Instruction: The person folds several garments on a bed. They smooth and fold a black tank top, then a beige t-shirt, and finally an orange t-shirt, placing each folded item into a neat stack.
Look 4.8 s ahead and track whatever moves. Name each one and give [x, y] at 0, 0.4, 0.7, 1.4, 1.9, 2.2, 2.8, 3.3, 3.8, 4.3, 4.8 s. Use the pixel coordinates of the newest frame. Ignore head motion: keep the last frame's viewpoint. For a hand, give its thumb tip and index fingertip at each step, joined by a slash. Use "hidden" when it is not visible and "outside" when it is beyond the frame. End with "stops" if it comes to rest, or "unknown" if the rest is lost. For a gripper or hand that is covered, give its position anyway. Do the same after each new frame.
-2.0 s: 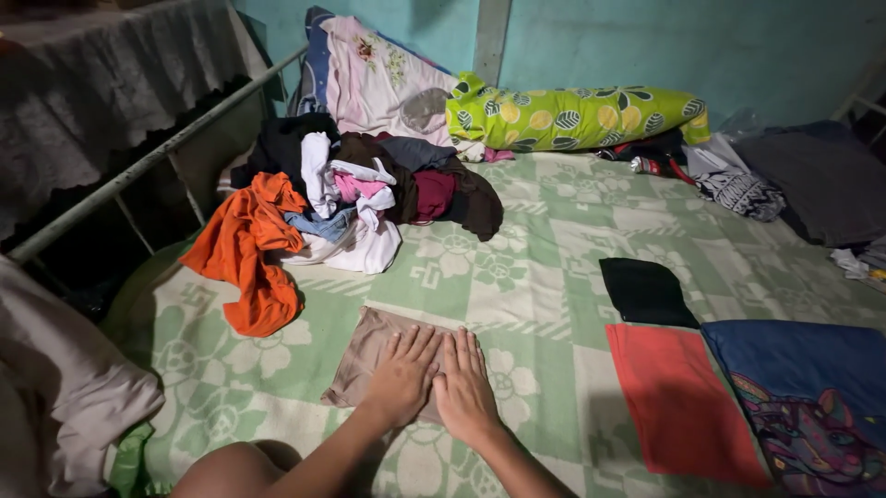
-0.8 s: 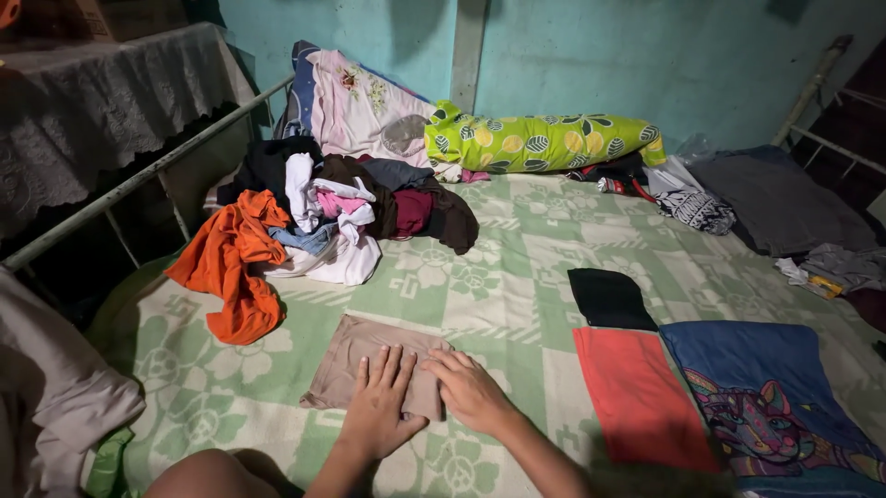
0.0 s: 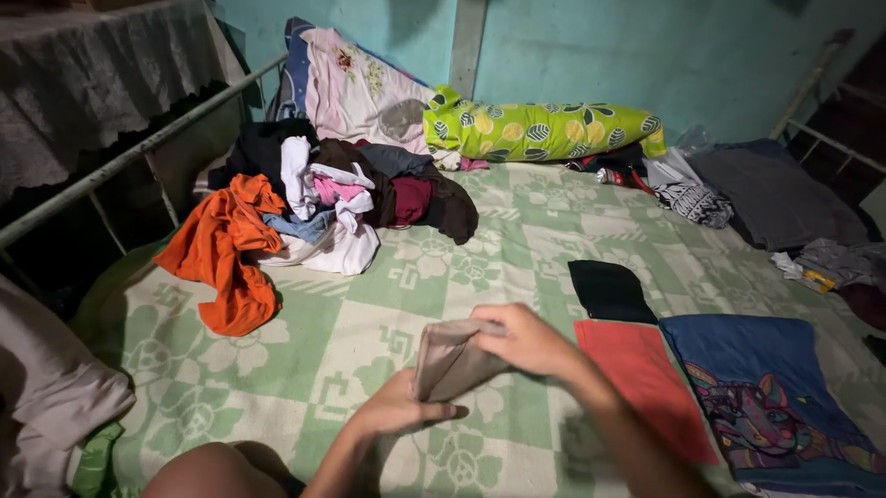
beige t-shirt: [454, 357] [495, 373] [485, 394] [486, 391] [593, 289] [609, 289] [619, 289] [610, 286] stops
orange t-shirt: [226, 249] [226, 249] [226, 249] [226, 249] [226, 249] [226, 249] [226, 249] [226, 249] [226, 249] [211, 241] [299, 276]
left hand: [453, 412]/[460, 385] [477, 421]/[484, 408] [442, 387]/[429, 412] [471, 357]/[459, 348] [554, 266]/[549, 253] [586, 288]/[569, 278] [597, 288]/[590, 256] [625, 329]/[611, 282] [483, 322]/[484, 304] [222, 271]/[216, 270] [352, 260]/[354, 270]
right hand: [478, 342]/[472, 337] [499, 301]/[495, 304] [517, 346]/[529, 356] [502, 395]/[507, 389] [613, 287]/[618, 273] [617, 294]/[622, 289] [628, 287]/[636, 268] [611, 294]/[624, 282] [581, 281]/[591, 243] [268, 360]/[252, 333] [373, 291]/[362, 295]

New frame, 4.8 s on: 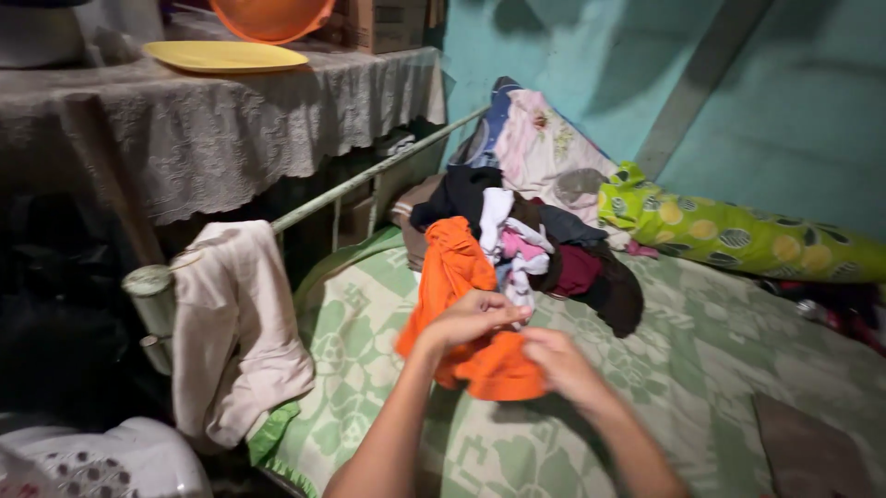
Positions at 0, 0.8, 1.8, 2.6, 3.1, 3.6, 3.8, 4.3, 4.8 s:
orange t-shirt: [464, 311] [603, 464] [609, 416] [600, 413] [591, 422] [607, 418] [608, 418] [608, 416] [618, 417]
left hand: [525, 315]/[518, 324] [548, 419]/[569, 391] [495, 326]/[491, 298] [479, 318]/[478, 326] [521, 380]/[506, 347] [513, 370]/[521, 368] [519, 378]/[513, 363] [529, 387]/[533, 364] [495, 400]/[490, 358]
right hand: [527, 350]/[513, 348] [744, 495]/[733, 494] [701, 465]/[700, 483] outside outside [782, 495]/[768, 490] [782, 494]/[771, 492] [794, 485]/[779, 487] outside/[812, 484]

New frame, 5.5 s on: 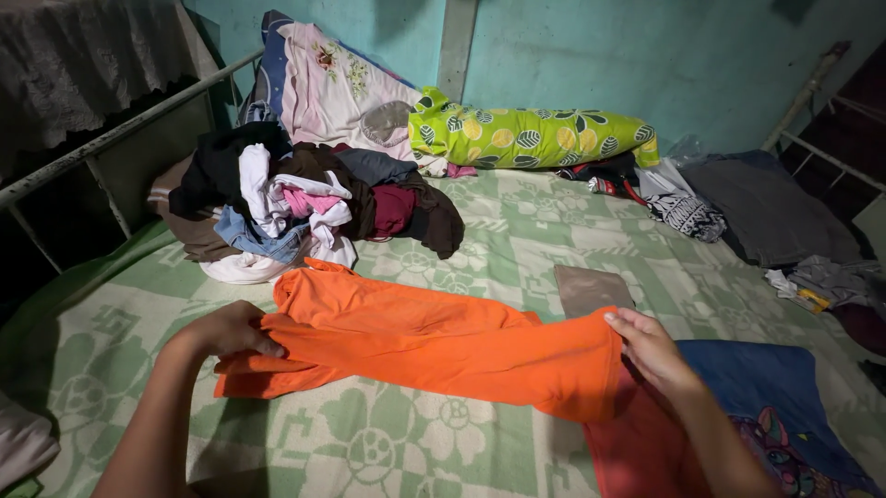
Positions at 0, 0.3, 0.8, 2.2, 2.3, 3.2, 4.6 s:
orange t-shirt: [429, 343] [430, 343] [428, 335] [434, 387] [433, 393] [434, 350] [430, 325]
left hand: [278, 356]/[268, 340] [276, 353]/[270, 339] [287, 330]/[293, 317] outside/[200, 492] outside [300, 305]/[318, 321] [263, 312]/[276, 312]
right hand: [611, 317]/[599, 315] [609, 312]/[596, 315] [601, 353]/[599, 345] [708, 475]/[708, 460] [727, 495]/[725, 479] [583, 346]/[582, 354] [618, 355]/[600, 342]

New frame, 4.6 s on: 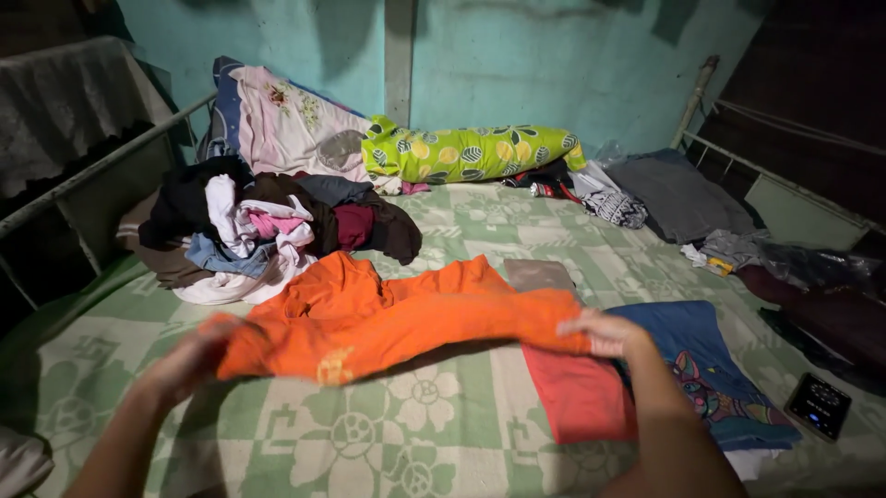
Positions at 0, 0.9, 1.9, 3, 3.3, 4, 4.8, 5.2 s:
orange t-shirt: [395, 321] [393, 328] [402, 337] [447, 276] [449, 265] [432, 223] [426, 384] [431, 387]
left hand: [234, 328]/[247, 328] [234, 331]/[244, 332] [241, 339]/[257, 343] [166, 106]/[182, 123] [209, 99]/[225, 115] [183, 149]/[202, 166] [158, 460]/[160, 455] [184, 397]/[175, 392]
right hand: [563, 325]/[548, 317] [564, 322]/[553, 314] [562, 345]/[554, 336] [696, 190]/[685, 186] [662, 178]/[651, 180] [689, 214]/[672, 215] [661, 469]/[666, 446] [575, 373]/[588, 375]

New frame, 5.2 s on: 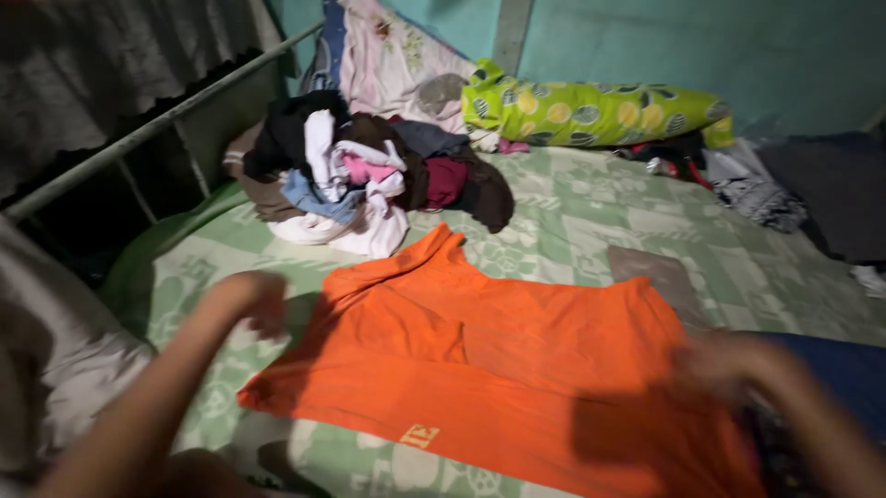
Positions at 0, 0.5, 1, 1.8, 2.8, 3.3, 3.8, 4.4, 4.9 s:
left hand: [279, 328]/[272, 321] [331, 379]/[332, 381] [341, 295]/[343, 346] [350, 377]/[346, 362] [397, 264]/[385, 256] [446, 251]/[432, 239] [438, 245]/[431, 226] [416, 209]/[412, 214] [431, 257]/[412, 245]
right hand: [680, 402]/[698, 409] [409, 333]/[420, 316] [393, 358]/[390, 344] [425, 404]/[430, 389] [587, 329]/[580, 313] [638, 308]/[654, 297] [634, 303]/[649, 297] [668, 279]/[671, 274] [662, 296]/[666, 292]

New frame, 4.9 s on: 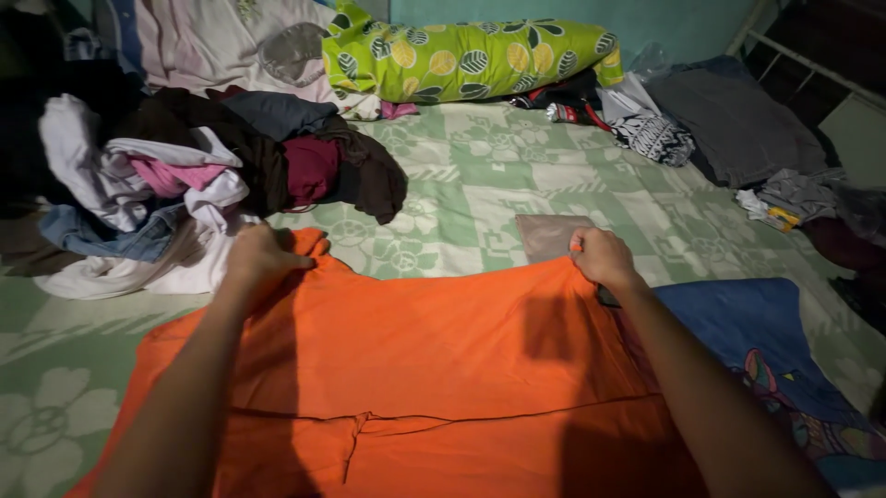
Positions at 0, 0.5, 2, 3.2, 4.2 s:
orange t-shirt: [415, 373] [417, 374] [375, 446] [392, 441] [397, 431]
left hand: [306, 263]/[278, 252] [275, 206]/[275, 217] [189, 379]/[187, 322] [142, 370]/[155, 364] [220, 438]/[192, 434]
right hand: [573, 255]/[576, 250] [579, 261]/[572, 255] [265, 370]/[263, 345] outside [322, 463]/[353, 423]

